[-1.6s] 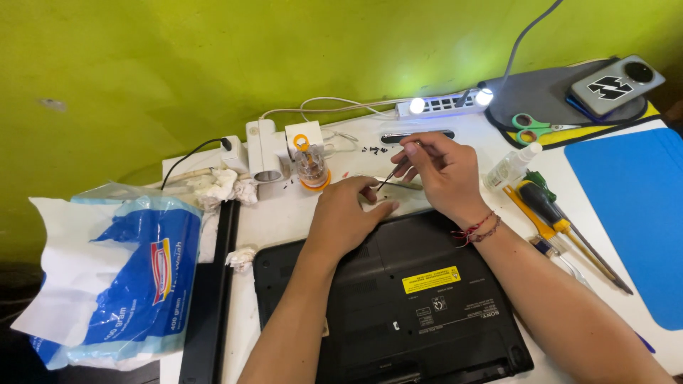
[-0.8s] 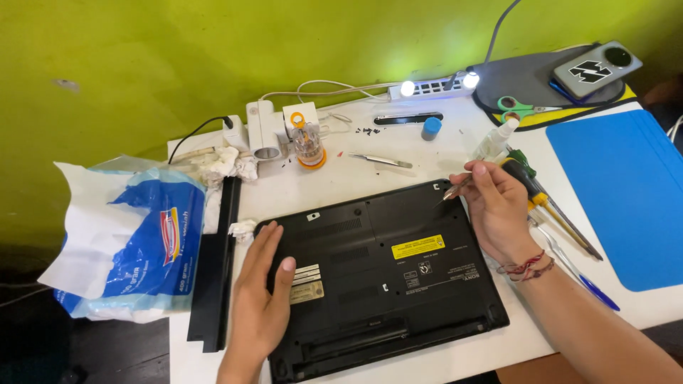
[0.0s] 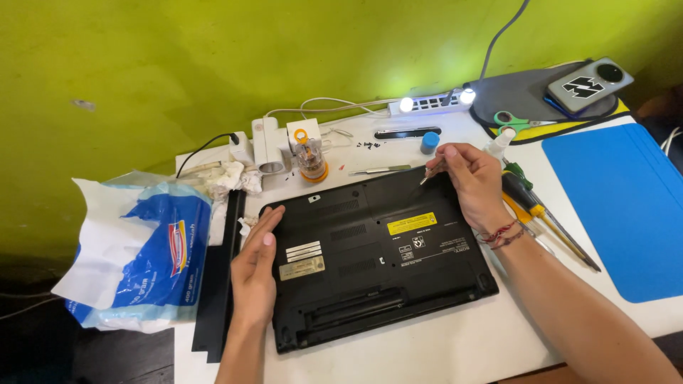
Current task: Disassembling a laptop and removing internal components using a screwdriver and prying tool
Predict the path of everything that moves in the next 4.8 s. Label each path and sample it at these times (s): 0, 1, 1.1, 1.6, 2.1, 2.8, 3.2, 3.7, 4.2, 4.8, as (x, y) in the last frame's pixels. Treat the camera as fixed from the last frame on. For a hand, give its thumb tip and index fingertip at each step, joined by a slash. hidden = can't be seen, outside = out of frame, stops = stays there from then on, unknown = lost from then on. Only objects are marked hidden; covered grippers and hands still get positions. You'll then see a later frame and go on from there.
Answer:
black laptop: (376, 256) (381, 270) (381, 267) (376, 257) stops
small metal precision screwdriver: (435, 169) (444, 185) (442, 183) (437, 177) (407, 270) (403, 274) (402, 277) (394, 277) (392, 280) (398, 277)
left hand: (272, 235)/(282, 214) (277, 252)/(289, 233) (279, 251)/(292, 232) (291, 252)/(295, 229) (379, 321)/(377, 321) (394, 320)/(390, 315) (395, 320)/(389, 315) (396, 320)/(387, 318) (398, 319)/(390, 315) (397, 317)/(391, 313)
right hand: (447, 149)/(436, 152) (456, 164)/(444, 166) (455, 160)/(442, 163) (448, 155)/(438, 157) (406, 256)/(399, 256) (401, 264)/(395, 262) (401, 268)/(394, 269) (396, 287)/(389, 275) (397, 287)/(384, 279) (397, 297)/(393, 288)

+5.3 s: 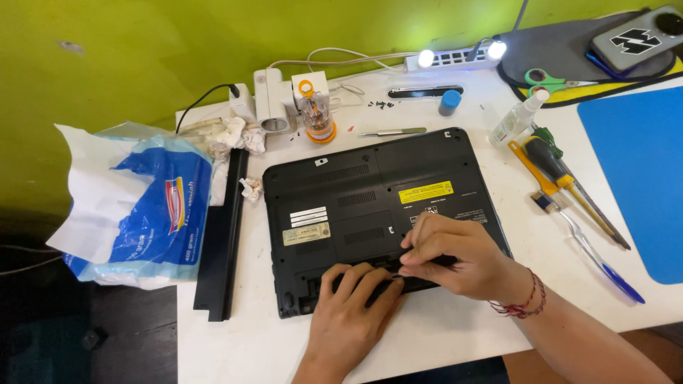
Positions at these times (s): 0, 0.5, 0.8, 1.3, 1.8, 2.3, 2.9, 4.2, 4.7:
small metal precision screwdriver: (413, 243) (416, 241) (422, 236) (416, 240) (410, 250) (402, 257) (404, 257) (416, 251) (417, 247)

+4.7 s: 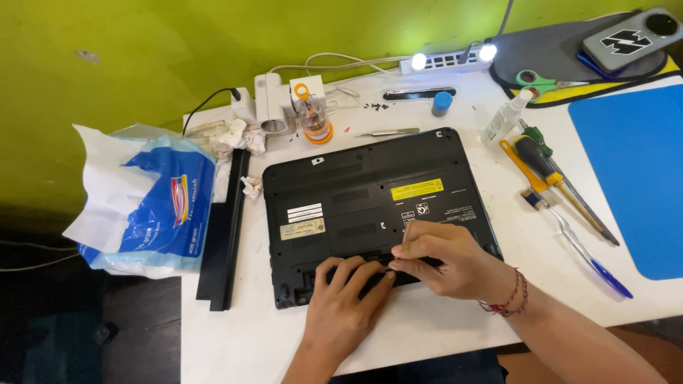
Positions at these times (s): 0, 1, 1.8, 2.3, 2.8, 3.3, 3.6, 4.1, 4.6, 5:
small metal precision screwdriver: (403, 240) (415, 119) (392, 122) (390, 126) (394, 122) (402, 124) (390, 129) (404, 124) (389, 133) (385, 127)
left hand: (388, 280)/(391, 275) (357, 233)/(358, 223) (278, 200)/(277, 190) (285, 201)/(284, 192) (287, 196)/(289, 189) stops
right hand: (394, 265)/(400, 258) (413, 113)/(426, 102) (393, 114)/(403, 105) (394, 117)/(405, 112) (399, 112)/(414, 114) (404, 110)/(408, 108) (395, 116)/(406, 119) (416, 101)/(417, 117) (396, 118)/(395, 126) (399, 111)/(395, 120)

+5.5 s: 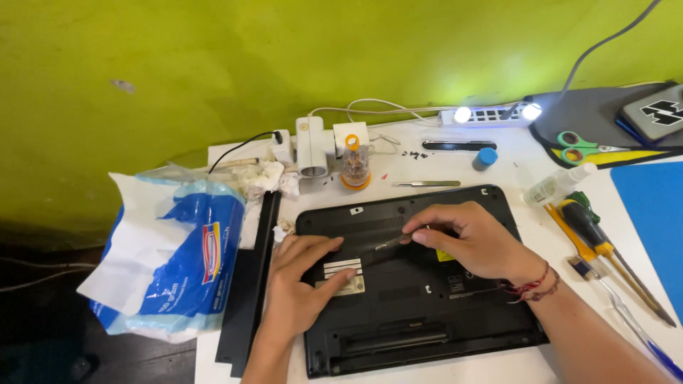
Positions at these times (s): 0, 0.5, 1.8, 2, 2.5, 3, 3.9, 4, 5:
small metal precision screwdriver: (402, 239) (393, 247) (388, 252) (387, 253) (387, 253) (387, 256) (389, 256) (389, 256) (448, 221)
left hand: (353, 271)/(341, 238) (357, 276)/(354, 259) (348, 267)/(353, 263) (348, 268)/(353, 264) (350, 270)/(353, 266) (349, 270)/(351, 268) (349, 271)/(354, 266) (349, 271)/(354, 266) (329, 275)/(349, 260)
right hand: (415, 234)/(403, 233) (410, 244)/(394, 240) (405, 248)/(392, 249) (404, 247)/(391, 248) (404, 244)/(391, 246) (402, 249)/(390, 250) (404, 247)/(391, 249) (402, 249)/(392, 249) (453, 222)/(459, 212)

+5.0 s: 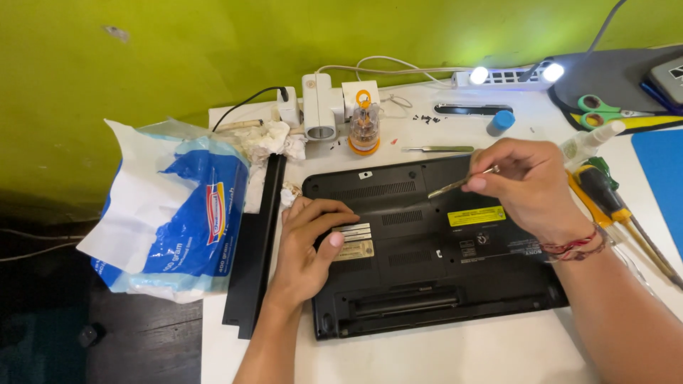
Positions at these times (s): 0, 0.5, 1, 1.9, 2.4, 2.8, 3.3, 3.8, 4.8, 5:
small metal precision screwdriver: (463, 182) (431, 249) (393, 298) (391, 301) (392, 301) (392, 300) (393, 307) (386, 304) (377, 314) (371, 320)
left hand: (340, 233)/(359, 223) (345, 231)/(356, 220) (349, 230)/(354, 222) (349, 230)/(354, 221) (350, 229)/(353, 221) (351, 227)/(354, 220) (351, 227)/(354, 220) (356, 228)/(353, 222) stops
right hand: (468, 182)/(476, 172) (439, 244)/(433, 241) (395, 289)/(393, 293) (387, 297)/(389, 302) (389, 298)/(390, 301) (387, 298)/(391, 301) (381, 319)/(383, 308) (380, 310)/(373, 292) (382, 319)/(371, 308) (385, 323)/(371, 319)

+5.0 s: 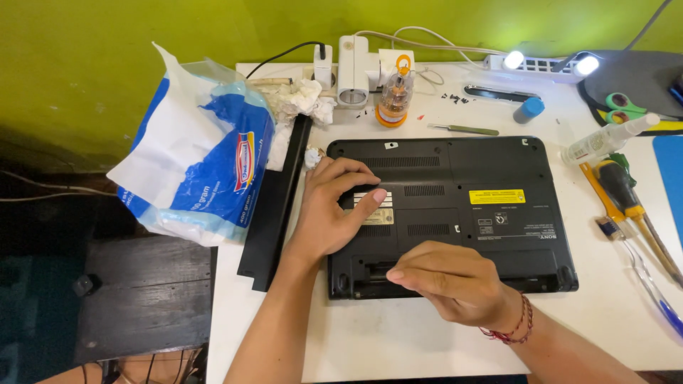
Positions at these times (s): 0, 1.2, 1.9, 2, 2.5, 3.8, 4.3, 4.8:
small metal precision screwdriver: (396, 275) (402, 284) (394, 279) (392, 278) (398, 289) (404, 279) (398, 280) (396, 287)
right hand: (409, 279)/(396, 275) (392, 289)/(402, 282) (414, 280)/(399, 279) (417, 280)/(396, 281) (395, 294)/(400, 288) (403, 282)/(404, 278) (404, 286)/(394, 279) (398, 290)/(398, 293)

